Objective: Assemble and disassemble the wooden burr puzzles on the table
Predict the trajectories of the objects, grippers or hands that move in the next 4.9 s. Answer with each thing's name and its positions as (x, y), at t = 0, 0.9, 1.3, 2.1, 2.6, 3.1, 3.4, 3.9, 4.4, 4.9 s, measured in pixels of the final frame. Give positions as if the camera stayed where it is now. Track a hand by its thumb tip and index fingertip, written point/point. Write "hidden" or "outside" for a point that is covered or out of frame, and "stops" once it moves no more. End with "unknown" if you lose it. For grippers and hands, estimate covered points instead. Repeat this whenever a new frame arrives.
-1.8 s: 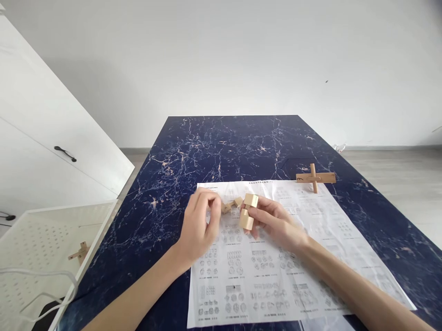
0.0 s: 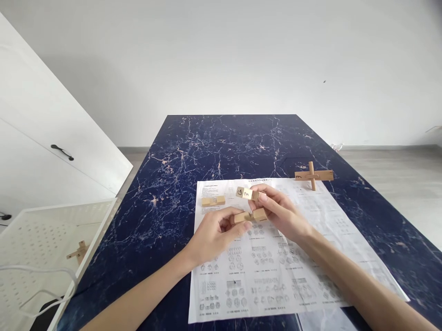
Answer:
light notched wooden block marked 1: (249, 216) (234, 210) (237, 214) (242, 222) (245, 223) (241, 230) (240, 235) (246, 225) (202, 186) (226, 200)
light notched wooden block marked 2: (213, 200) (213, 200) (213, 200) (213, 200) (213, 200) (213, 200) (213, 200) (213, 200) (213, 200) (233, 213)
light notched wooden block marked 3: (249, 194) (251, 190) (238, 208) (237, 216) (238, 218) (240, 219) (239, 221) (242, 217) (203, 188) (225, 201)
left hand: (254, 225)/(248, 228) (247, 216)/(244, 198) (249, 226)/(239, 192) (257, 239)/(248, 203) (257, 235)/(251, 205) (242, 213)/(252, 213) (240, 214)/(251, 215) (260, 244)/(249, 206) (208, 186)/(210, 185) (230, 200)/(231, 212)
right hand: (258, 193)/(249, 194) (260, 187)/(250, 193) (250, 202)/(246, 206) (244, 208)/(252, 213) (243, 205)/(254, 216) (243, 210)/(252, 231) (243, 209)/(256, 235) (246, 201)/(267, 238) (240, 212)/(244, 219) (236, 219)/(231, 207)

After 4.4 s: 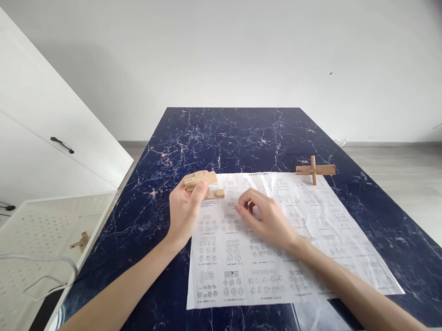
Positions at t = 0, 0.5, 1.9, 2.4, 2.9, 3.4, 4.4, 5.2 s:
light notched wooden block marked 1: (200, 178) (223, 193) (230, 199) (231, 199) (234, 204) (235, 207) (238, 215) (238, 219)
light notched wooden block marked 2: (213, 194) (230, 206) (238, 193) (236, 191) (240, 195) (242, 199) (239, 205) (233, 207)
light notched wooden block marked 3: (200, 180) (223, 194) (224, 192) (223, 194) (228, 198) (229, 199) (230, 206) (244, 208)
left hand: (205, 179)/(208, 178) (227, 192)/(228, 205) (244, 210)/(231, 183) (244, 208)/(231, 184) (247, 214)/(232, 185) (248, 219)/(235, 186) (251, 229)/(244, 197) (249, 239)/(249, 205)
right hand: (238, 205)/(242, 213) (233, 212)/(229, 200) (244, 198)/(236, 193) (241, 197)/(228, 196) (243, 194)/(224, 200) (244, 198)/(230, 200) (241, 208)/(233, 202) (242, 213)/(255, 220)

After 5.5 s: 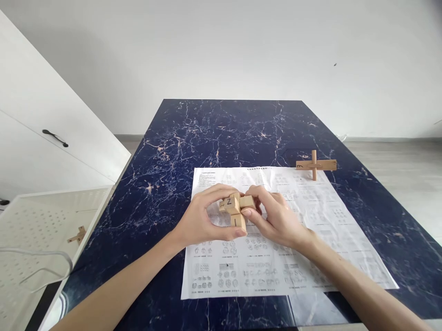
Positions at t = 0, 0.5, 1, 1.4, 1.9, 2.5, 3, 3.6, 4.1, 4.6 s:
light notched wooden block marked 1: (236, 216) (237, 217) (239, 204) (327, 201) (340, 192) stops
light notched wooden block marked 2: (231, 204) (233, 206) (237, 195) (327, 199) (341, 190) stops
light notched wooden block marked 3: (242, 203) (231, 209) (233, 197) (328, 201) (341, 193) stops
flat slotted wooden slat marked 1: (314, 164) (314, 164) (314, 164) (314, 164) (314, 164) (314, 164) (314, 164) (314, 164) (314, 160) (307, 150)
flat slotted wooden slat marked 2: (314, 166) (314, 166) (314, 166) (314, 166) (314, 166) (314, 166) (314, 166) (314, 166) (314, 159) (303, 154)
flat slotted wooden slat marked 3: (316, 165) (316, 165) (316, 165) (316, 165) (316, 165) (316, 165) (316, 165) (316, 165) (315, 162) (305, 156)
left hand: (249, 237)/(247, 202) (248, 232)/(241, 195) (246, 222)/(237, 178) (240, 207)/(238, 190) (238, 206)/(239, 201) (236, 203)/(238, 205) (237, 205)/(239, 207) stops
right hand: (241, 209)/(247, 210) (240, 203)/(256, 217) (245, 188)/(257, 208) (327, 202)/(336, 217) (295, 235)/(302, 254) (248, 187)/(253, 195) (249, 186)/(253, 195) (289, 156)/(287, 169) (324, 153)/(309, 159) (286, 162)/(291, 177)

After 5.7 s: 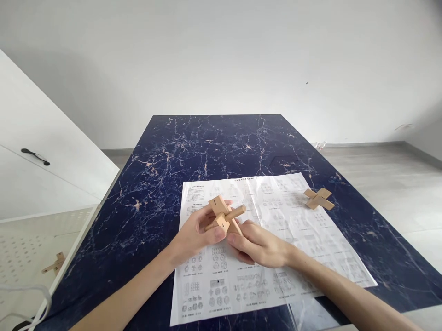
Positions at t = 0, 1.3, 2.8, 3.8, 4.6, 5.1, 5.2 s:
flat slotted wooden slat marked 1: (220, 211) (227, 215) (196, 193) (185, 192) (182, 195) stops
flat slotted wooden slat marked 2: (233, 222) (228, 227) (241, 190) (230, 204) (235, 220) (238, 215) (238, 215)
flat slotted wooden slat marked 3: (226, 218) (218, 222) (237, 188) (225, 203) (229, 217) (225, 213) (224, 212)
left hand: (225, 231)/(233, 203) (240, 251)/(230, 196) (199, 191)/(200, 196) (189, 187)/(189, 180) (227, 216)/(229, 219) (223, 210)/(221, 218) (222, 209)/(220, 218)
right hand: (224, 233)/(247, 260) (233, 215)/(245, 237) (248, 188)/(252, 208) (240, 200)/(243, 221) (226, 221)/(230, 220) (229, 215)/(234, 217) (229, 215)/(234, 215)

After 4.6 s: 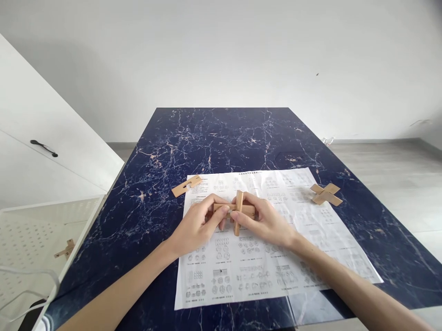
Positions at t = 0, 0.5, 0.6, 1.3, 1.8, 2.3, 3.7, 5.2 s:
flat slotted wooden slat marked 2: (238, 212) (242, 208) (241, 208) (244, 205) (244, 205) (245, 204) (255, 200) (218, 213)
flat slotted wooden slat marked 3: (233, 210) (228, 205) (227, 205) (226, 202) (226, 202) (225, 203) (207, 206) (212, 207)
left hand: (231, 208)/(233, 211) (227, 201)/(224, 210) (226, 201)/(224, 210) (224, 198)/(221, 207) (223, 199)/(221, 208) (222, 198)/(221, 208) (202, 190)/(194, 203) (227, 213)/(216, 212)
right hand: (229, 213)/(234, 212) (233, 207)/(237, 209) (233, 207)/(237, 208) (236, 202)/(238, 205) (237, 203)/(239, 204) (238, 202)/(239, 205) (251, 183)/(245, 185) (233, 210)/(222, 200)

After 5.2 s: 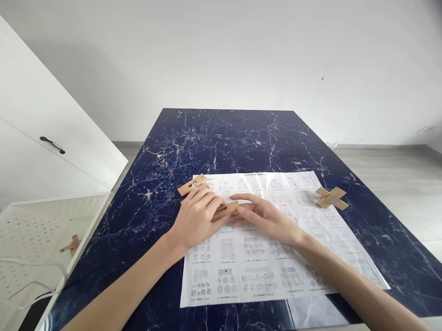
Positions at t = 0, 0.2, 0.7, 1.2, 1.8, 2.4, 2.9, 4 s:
light notched wooden block marked 1: (331, 199) (331, 199) (331, 199) (331, 199) (346, 201) (331, 197) (262, 209) (237, 206)
light notched wooden block marked 2: (334, 196) (334, 196) (334, 196) (334, 196) (347, 199) (333, 194) (262, 201) (237, 195)
light notched wooden block marked 3: (333, 200) (333, 200) (333, 200) (333, 200) (348, 205) (329, 197) (260, 207) (238, 201)
flat slotted wooden slat marked 1: (192, 185) (192, 185) (201, 179) (199, 180) (202, 177) (204, 178) (194, 180) (194, 180)
flat slotted wooden slat marked 2: (225, 211) (220, 206) (210, 200) (205, 196) (204, 193) (206, 193) (196, 197) (196, 197)
flat slotted wooden slat marked 3: (219, 206) (214, 202) (206, 192) (200, 188) (202, 185) (204, 185) (194, 188) (194, 188)
left hand: (232, 212)/(222, 211) (229, 207)/(217, 207) (219, 201)/(208, 196) (217, 202)/(203, 180) (215, 200)/(206, 178) (216, 200)/(214, 179) (236, 216)/(234, 200) (230, 204)/(232, 203)
right hand: (240, 209)/(228, 199) (241, 207)/(233, 197) (241, 208)/(234, 200) (240, 210)/(232, 202) (324, 195)/(316, 186) (318, 198)/(324, 180) (253, 214)/(253, 187) (247, 209)/(243, 199)

